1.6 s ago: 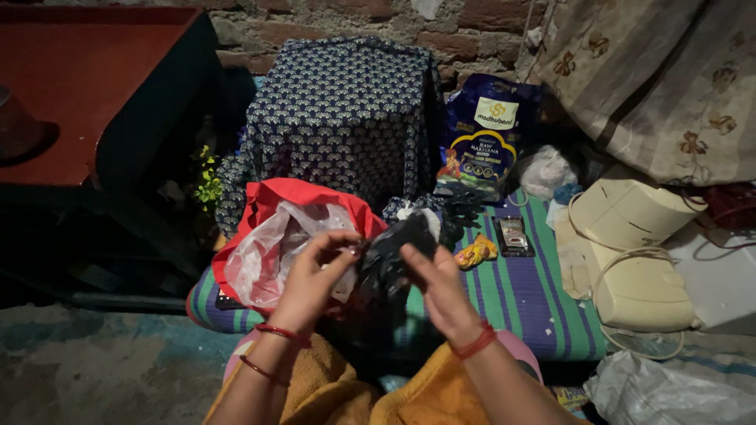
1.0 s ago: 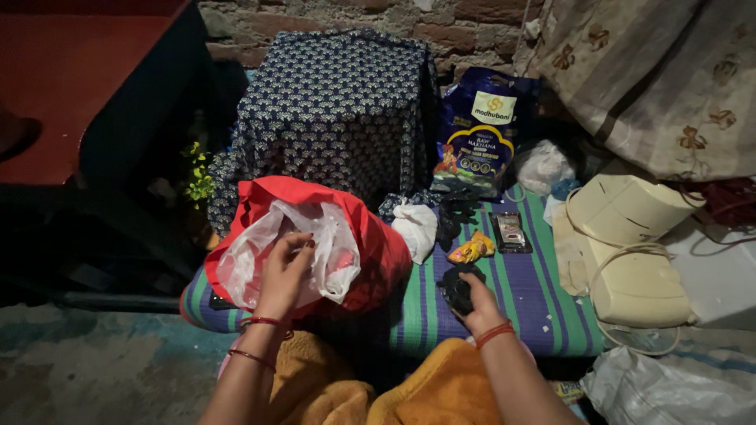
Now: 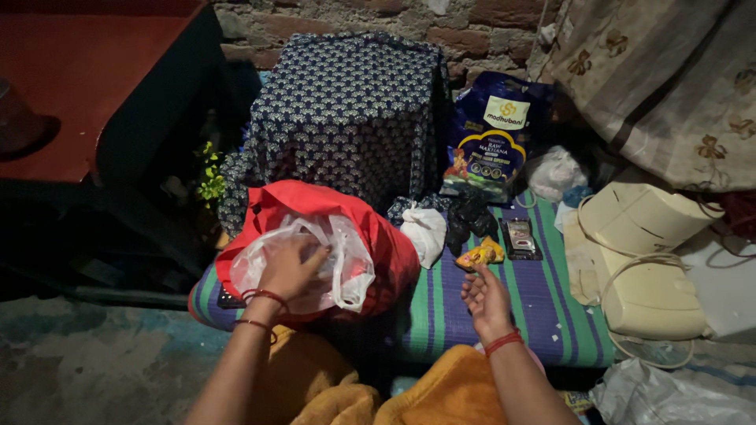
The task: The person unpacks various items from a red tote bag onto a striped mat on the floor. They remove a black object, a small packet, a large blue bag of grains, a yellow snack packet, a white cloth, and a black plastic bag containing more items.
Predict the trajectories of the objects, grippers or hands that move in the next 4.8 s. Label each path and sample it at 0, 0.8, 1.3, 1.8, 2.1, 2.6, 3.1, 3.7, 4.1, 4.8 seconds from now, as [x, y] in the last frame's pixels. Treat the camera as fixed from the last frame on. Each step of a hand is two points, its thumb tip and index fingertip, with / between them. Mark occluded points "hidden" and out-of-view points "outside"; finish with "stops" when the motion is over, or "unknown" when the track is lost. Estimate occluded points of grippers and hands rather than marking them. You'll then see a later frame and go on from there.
translucent white plastic bag: [305, 260] [329, 244] [342, 253] [312, 267] [316, 263] [317, 254] [332, 257] [338, 257] [342, 272] [334, 65]
small black plastic bundle: hidden hidden hidden hidden hidden [338, 248] [379, 226] [476, 264] [473, 288] [477, 291]
left hand: [324, 252]/[316, 246] [351, 250]/[360, 217] [270, 256]/[261, 249] [283, 230]/[284, 233] [299, 247]/[295, 246] [275, 237]/[275, 229] [281, 235]/[277, 229] [301, 235]/[271, 190] [346, 285]/[364, 255] [264, 20]/[247, 0]
right hand: [484, 267]/[475, 267] [410, 263]/[426, 224] [433, 244]/[419, 231] [344, 267]/[339, 261] [307, 250]/[307, 243] [352, 254]/[341, 235] [406, 223]/[406, 206] [497, 235]/[479, 244] [480, 261]/[475, 264] [485, 262]/[482, 264]

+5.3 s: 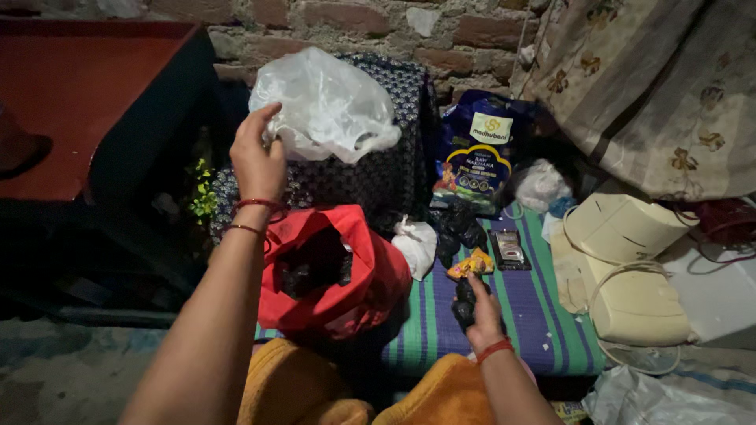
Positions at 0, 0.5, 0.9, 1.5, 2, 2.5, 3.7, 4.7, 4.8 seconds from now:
translucent white plastic bag: [325, 106] [355, 107] [470, 200] [650, 268] [645, 281] [603, 283] stops
small black plastic bundle: [464, 302] [467, 290] [508, 298] [564, 310] [607, 318] [568, 286] [437, 253] stops
left hand: [275, 141]/[276, 107] [307, 113]/[330, 44] [442, 280]/[509, 240] [365, 270]/[377, 243] [359, 267]/[367, 247] [351, 271]/[358, 248] [332, 271]/[336, 252] [326, 273]/[326, 257] [322, 269]/[322, 255]
right hand: [471, 275]/[466, 279] [462, 264]/[469, 256] [432, 254]/[441, 224] [614, 285]/[642, 284] [593, 307]/[645, 272] [567, 255]/[562, 260] [508, 253]/[507, 250] [471, 230]/[498, 193] [465, 223]/[494, 187]

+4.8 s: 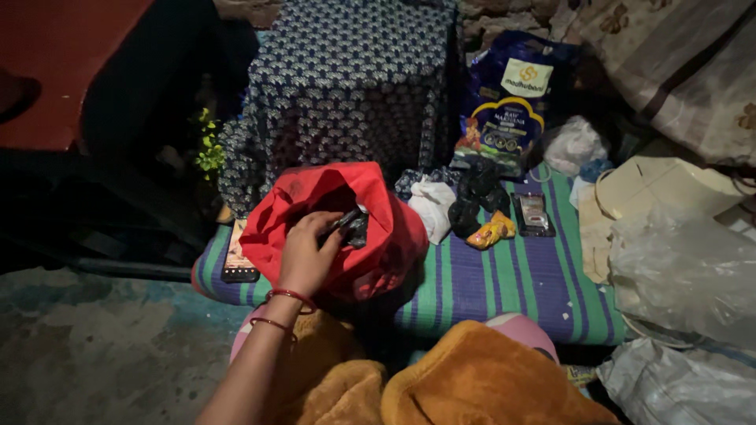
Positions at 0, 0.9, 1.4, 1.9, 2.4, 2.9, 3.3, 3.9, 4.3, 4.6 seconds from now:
red tote bag: [334, 234] [334, 234] [334, 234] [334, 234] [327, 229] [350, 222] [334, 220] [317, 195] [316, 196] [315, 206]
left hand: [338, 233]/[337, 218] [345, 243]/[328, 218] [355, 221]/[353, 216] [348, 243]/[343, 223] [279, 222]/[271, 207] [309, 191]/[304, 146] [288, 199]/[291, 142] [271, 205]/[287, 148] [266, 201]/[278, 147] [258, 189]/[261, 141]
right hand: [505, 191]/[543, 147] [446, 254]/[458, 235] [450, 259]/[459, 242] [441, 251]/[442, 235] [328, 252]/[327, 235] [431, 225]/[438, 170] [358, 221]/[354, 211] [294, 203]/[294, 194] [288, 197]/[287, 186] [328, 196]/[336, 193]

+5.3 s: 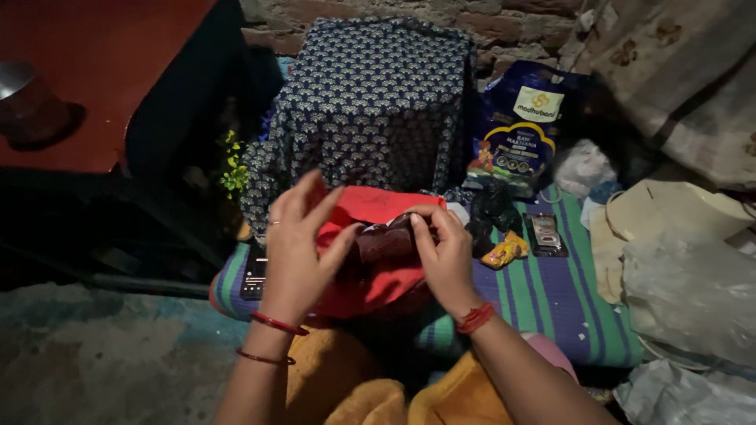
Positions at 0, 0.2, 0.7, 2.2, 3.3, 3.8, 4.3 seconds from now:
red tote bag: [366, 254] [366, 254] [366, 254] [398, 251] [382, 253] [381, 263] [375, 269]
dark printed foil packet: [385, 244] [394, 247] [398, 257] [583, 215] [603, 243] stops
knotted black plastic bag: [394, 250] [394, 250] [394, 250] [394, 250] [394, 250] [394, 250] [335, 281]
left hand: [351, 230]/[340, 192] [374, 253]/[375, 214] [370, 245]/[373, 254] [367, 287]/[374, 269] [297, 245]/[290, 188] [316, 252]/[329, 249] [321, 285]/[321, 246]
right hand: [418, 217]/[414, 213] [429, 219]/[424, 217] [401, 267]/[405, 239] [621, 216]/[634, 199] [395, 278]/[387, 264] [397, 270]/[405, 274] [384, 294]/[369, 274]

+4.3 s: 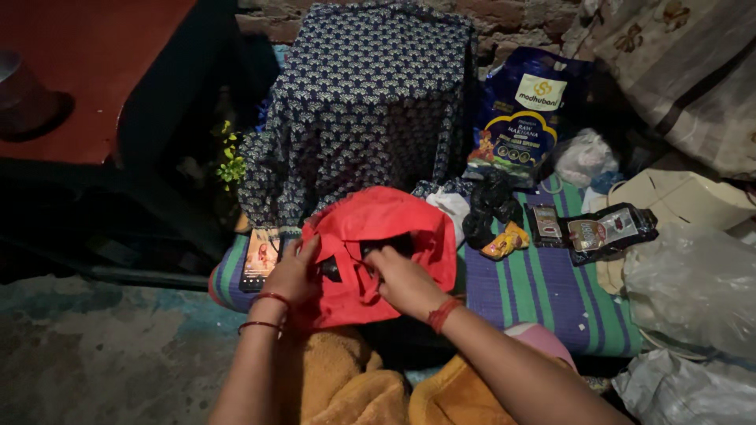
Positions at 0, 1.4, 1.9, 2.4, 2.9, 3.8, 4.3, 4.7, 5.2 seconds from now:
knotted black plastic bag: [332, 269] [343, 233] [368, 246] [344, 247] [343, 249] [354, 250] [360, 254] [378, 248] [356, 256]
left hand: [319, 274]/[318, 235] [352, 231]/[343, 230] [356, 243]/[352, 228] [337, 234]/[329, 246] [332, 233]/[331, 253] [350, 259]/[343, 245] [351, 250]/[350, 244] [363, 258]/[358, 245] [347, 237]/[347, 230]
right hand: [382, 282]/[367, 262] [366, 239]/[373, 229] [366, 205]/[364, 180] [360, 234]/[369, 217] [350, 250]/[350, 250] [362, 254]/[364, 251] [371, 245]/[371, 235] [394, 229]/[393, 231] [377, 250]/[372, 248]

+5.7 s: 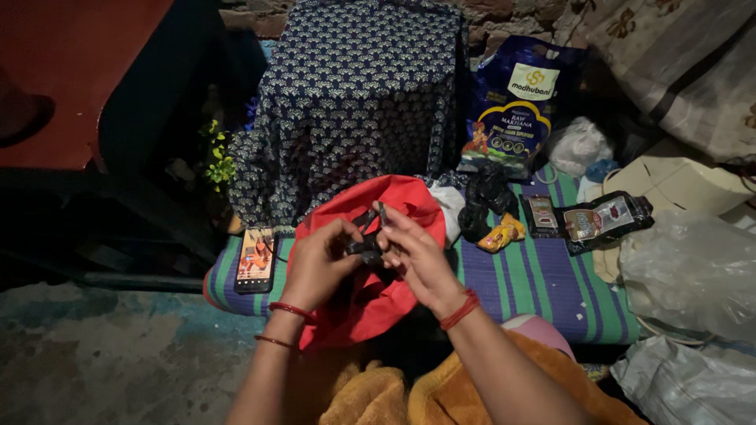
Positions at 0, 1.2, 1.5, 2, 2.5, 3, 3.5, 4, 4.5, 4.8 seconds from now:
knotted black plastic bag: [366, 251] [374, 250] [374, 261] [364, 260] [351, 275] [352, 283] [349, 284] [366, 262] [372, 266] [379, 252]
left hand: [359, 257]/[352, 241] [356, 254]/[357, 241] [358, 262]/[361, 251] [348, 256]/[355, 242] [352, 257]/[353, 238] [351, 257]/[352, 243] [347, 257]/[350, 245] [354, 279]/[354, 245] [368, 289]/[364, 254] [361, 276]/[360, 249]
right hand: [388, 232]/[376, 207] [413, 215]/[400, 192] [411, 215]/[405, 236] [373, 264]/[373, 256] [368, 254]/[365, 257] [372, 256]/[370, 247] [368, 258]/[362, 251] [389, 230]/[383, 232] [395, 227]/[391, 227] [444, 206]/[432, 208]

